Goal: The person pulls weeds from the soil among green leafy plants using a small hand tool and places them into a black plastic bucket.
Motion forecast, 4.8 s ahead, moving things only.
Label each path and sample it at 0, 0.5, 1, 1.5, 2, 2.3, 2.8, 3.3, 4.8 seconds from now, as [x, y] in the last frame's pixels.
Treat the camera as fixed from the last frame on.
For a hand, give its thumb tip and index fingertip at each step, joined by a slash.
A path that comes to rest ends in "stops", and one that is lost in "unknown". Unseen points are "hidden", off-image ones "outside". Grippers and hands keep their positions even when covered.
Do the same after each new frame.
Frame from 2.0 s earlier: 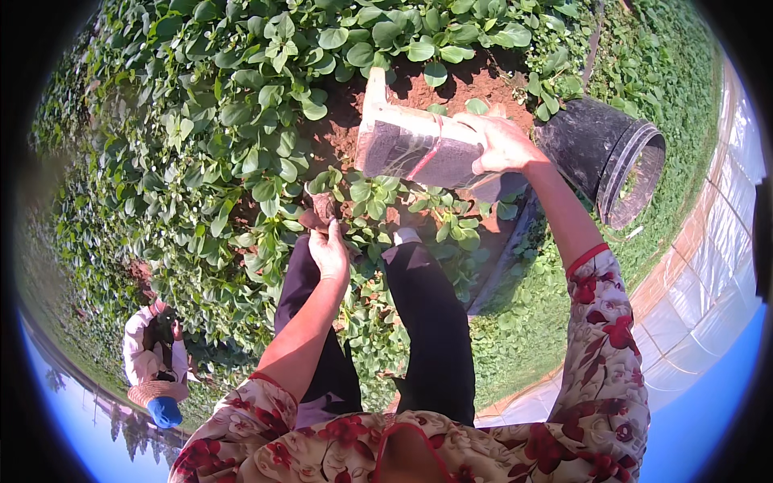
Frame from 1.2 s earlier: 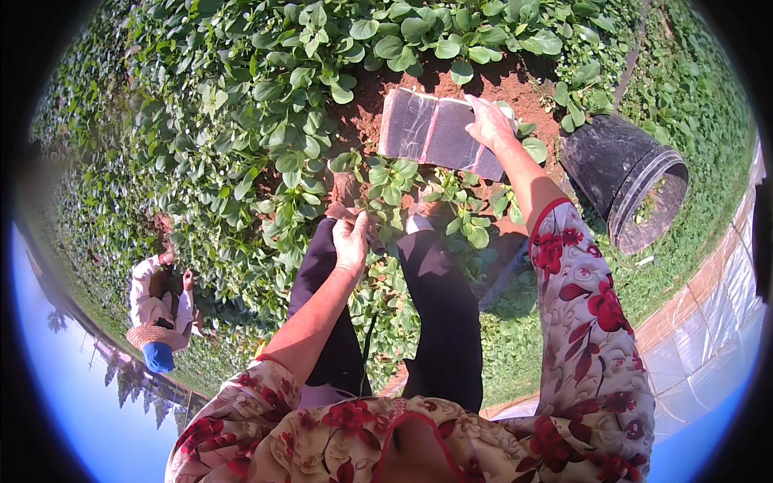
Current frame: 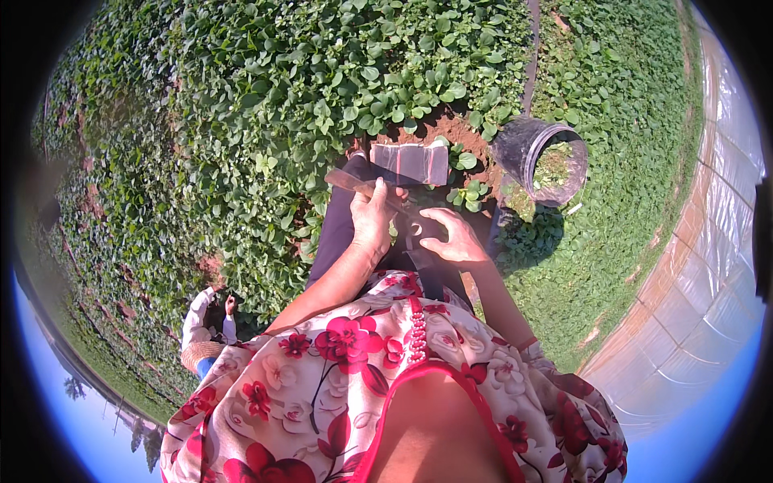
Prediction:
small metal weeding tool: [368, 191] [343, 160] [349, 120] [485, 100] [462, 137] [458, 143] [459, 136] [463, 141] [465, 121]
left hand: [379, 179]/[383, 182] [349, 147]/[366, 152] [348, 135]/[368, 143] [381, 83]/[391, 91] [456, 109]/[458, 112] [450, 125]/[451, 123] [459, 102]/[462, 100] [451, 113]/[453, 105] [474, 107]/[483, 91]
right hand: [425, 241]/[425, 211] [365, 198]/[374, 177] [367, 159]/[368, 139] [492, 121]/[500, 114] [466, 148]/[470, 145] [458, 153]/[462, 149] [460, 145]/[463, 142] [460, 139]/[463, 138] [465, 124]/[469, 124]

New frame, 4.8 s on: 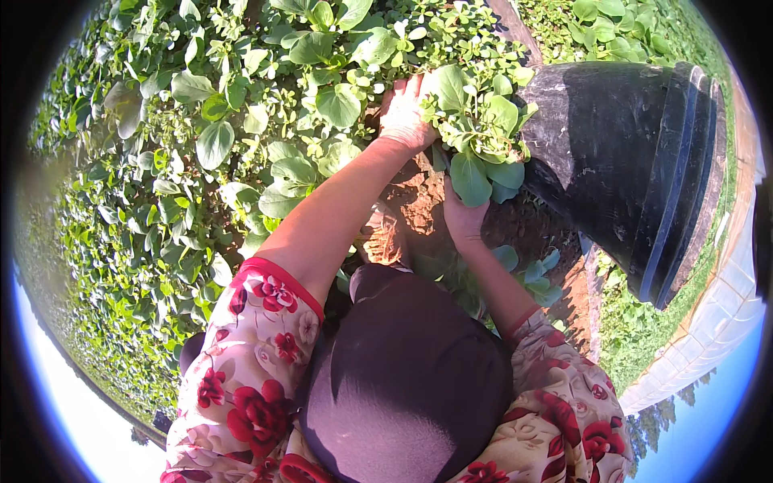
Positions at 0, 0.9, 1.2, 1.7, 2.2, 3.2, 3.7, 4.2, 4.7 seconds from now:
small metal weeding tool: [444, 169] [506, 162] [464, 174] [461, 178] [459, 144] [450, 144] [441, 136] [456, 169] [440, 173]
large bunch of small-leaved weeds: hidden hidden hidden hidden [435, 80] [420, 79] [416, 77] [425, 106] [402, 120]
left hand: [439, 125]/[428, 80] [443, 96]/[425, 73] [427, 87]/[422, 72] [437, 83]/[421, 73] [438, 94]/[424, 77] [425, 109]/[415, 94] [421, 105]/[411, 84] [418, 128]/[427, 109] [369, 144]/[375, 127]
right hand: [449, 177]/[457, 167] [510, 196]/[513, 184] [471, 205]/[476, 191] [465, 208]/[471, 196] [451, 150]/[454, 155] [446, 150]/[450, 139] [437, 150]/[441, 148] [453, 179]/[458, 163] [444, 186]/[448, 171]

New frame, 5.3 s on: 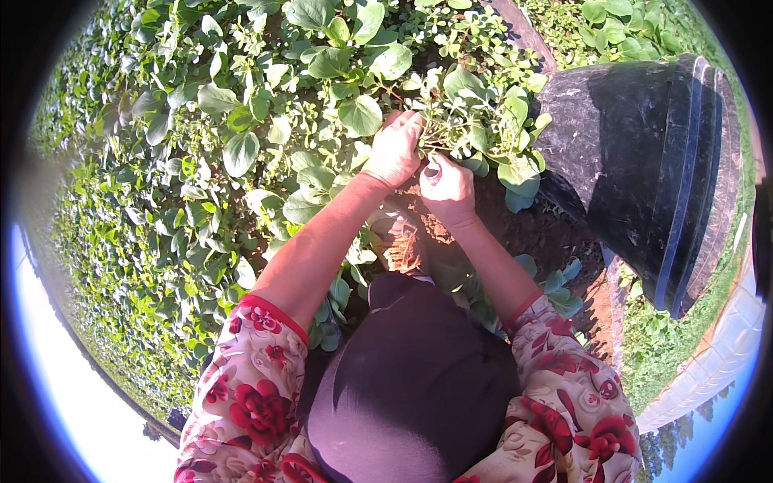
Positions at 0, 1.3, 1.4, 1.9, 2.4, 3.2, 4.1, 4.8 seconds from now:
small metal weeding tool: [431, 167] [443, 132] [441, 133] [455, 200] [426, 189] [399, 160] [418, 190] [403, 195]
large bunch of small-leaved weeds: [443, 127] [442, 93] [438, 89] [407, 109] [408, 133] [381, 114] [360, 128] [335, 142]
left hand: [414, 149]/[423, 124] [415, 106]/[415, 94] [407, 101]/[413, 89] [395, 140]/[382, 122] [376, 157]/[376, 135] [369, 142]/[362, 124] [360, 165]/[347, 129] [345, 169]/[340, 155]
right hand: [425, 170]/[428, 159] [438, 137]/[440, 126] [437, 142]/[440, 130] [475, 224]/[473, 206] [438, 202]/[435, 188] [405, 165]/[399, 148] [444, 218]/[440, 203] [426, 216]/[419, 203]

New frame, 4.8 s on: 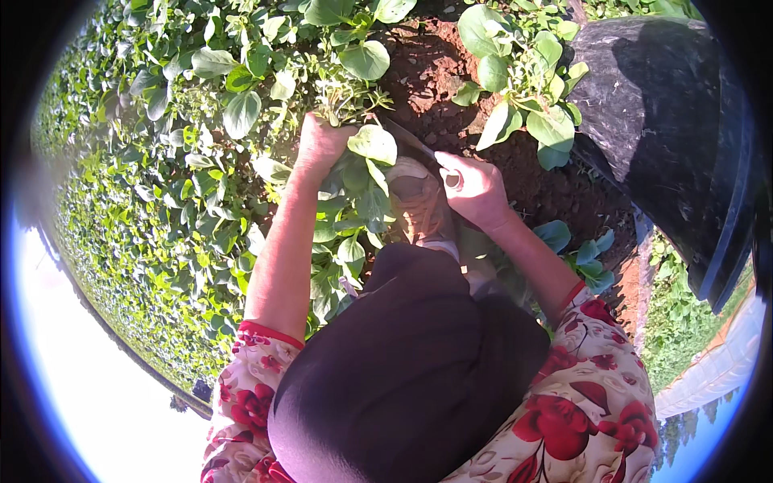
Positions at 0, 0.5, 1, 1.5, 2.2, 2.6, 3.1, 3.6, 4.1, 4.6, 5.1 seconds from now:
small metal weeding tool: [423, 150] [418, 190] [424, 125] [426, 121] [434, 117] [401, 89] [408, 98] [415, 108] [441, 122] [401, 113] [365, 126]
large bunch of small-leaved weeds: [347, 97] [249, 110] [262, 87] [336, 75] [371, 94] [356, 75] [337, 65] [361, 97] [374, 115] [329, 109] [321, 105]
left hand: [359, 124]/[353, 110] [272, 142]/[261, 118] [298, 123]/[290, 103] [333, 106]/[335, 86] [344, 117]/[347, 101] [335, 81]/[332, 61] [315, 72]/[317, 67] [343, 122]/[340, 116] [351, 144]/[346, 136] [313, 132]/[304, 116] [342, 139]/[313, 135]
right hand: [449, 173]/[441, 158] [439, 211]/[424, 184] [447, 148]/[439, 129] [438, 134]/[426, 118] [437, 133]/[429, 110] [401, 91]/[402, 85] [389, 95]/[390, 86] [416, 110]/[404, 101] [450, 128]/[434, 113] [405, 126]/[390, 105] [368, 126]/[362, 116]

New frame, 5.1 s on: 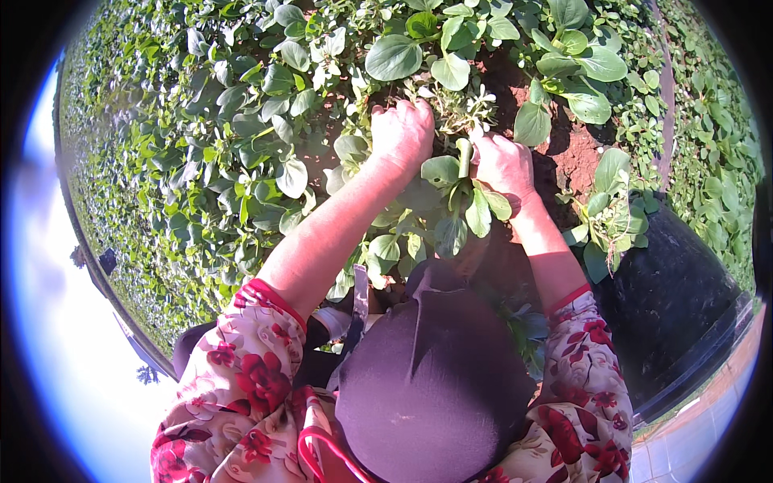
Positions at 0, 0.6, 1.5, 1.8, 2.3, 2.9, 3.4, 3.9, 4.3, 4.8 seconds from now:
small metal weeding tool: [472, 153] [506, 166] [456, 157] [440, 155] [497, 159] [480, 198] [498, 163] [482, 159] [469, 156] [476, 155]
large bunch of small-leaved weeds: [453, 106] [452, 128] [412, 113] [404, 114] [330, 113] [380, 88] [371, 117] stops
left hand: [436, 142]/[413, 117] [423, 158]/[409, 126] [387, 149]/[377, 145] [377, 151]/[374, 148] [338, 135]/[332, 119] [366, 98]/[345, 91] [420, 154]/[418, 146] [423, 173]/[411, 169] [421, 175]/[415, 173] [453, 205]/[460, 170]
right hand: [474, 155]/[476, 143] [522, 177]/[510, 159] [469, 158]/[468, 149] [455, 168]/[435, 149] [511, 178]/[507, 162] [527, 220]/[508, 204] [525, 176]/[507, 160] [507, 166]/[493, 157] [498, 160]/[487, 152] [513, 174]/[502, 161]

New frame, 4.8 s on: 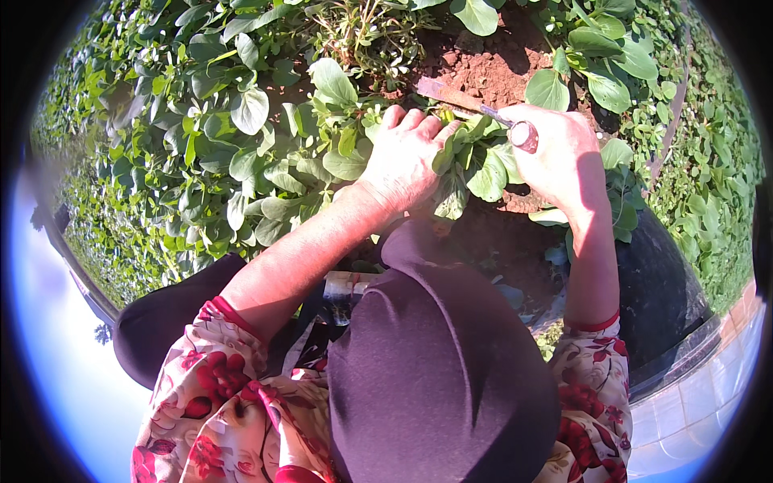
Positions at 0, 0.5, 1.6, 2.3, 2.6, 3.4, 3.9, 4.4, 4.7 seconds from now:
small metal weeding tool: [478, 107] [467, 128] [454, 150] [450, 172] [443, 168] [447, 174] [453, 168] [448, 185] [462, 197]
small weed sprig: hidden hidden [419, 106] [403, 105] [402, 105] [346, 85] hidden hidden hidden
left hand: [435, 158]/[449, 121] [451, 188]/[462, 143] [402, 120]/[396, 127] [392, 126]/[388, 128] [390, 128]/[389, 125] [391, 107]/[392, 95] [403, 100]/[403, 89] [404, 150]/[402, 146] [402, 156]/[400, 153]
right hand: [518, 138]/[508, 120] [502, 162]/[498, 152] [469, 167]/[469, 161] [455, 200]/[454, 174] [453, 199]/[450, 168] [450, 201]/[451, 172] [462, 200]/[458, 171] [462, 210]/[459, 196] [470, 208]/[469, 190]

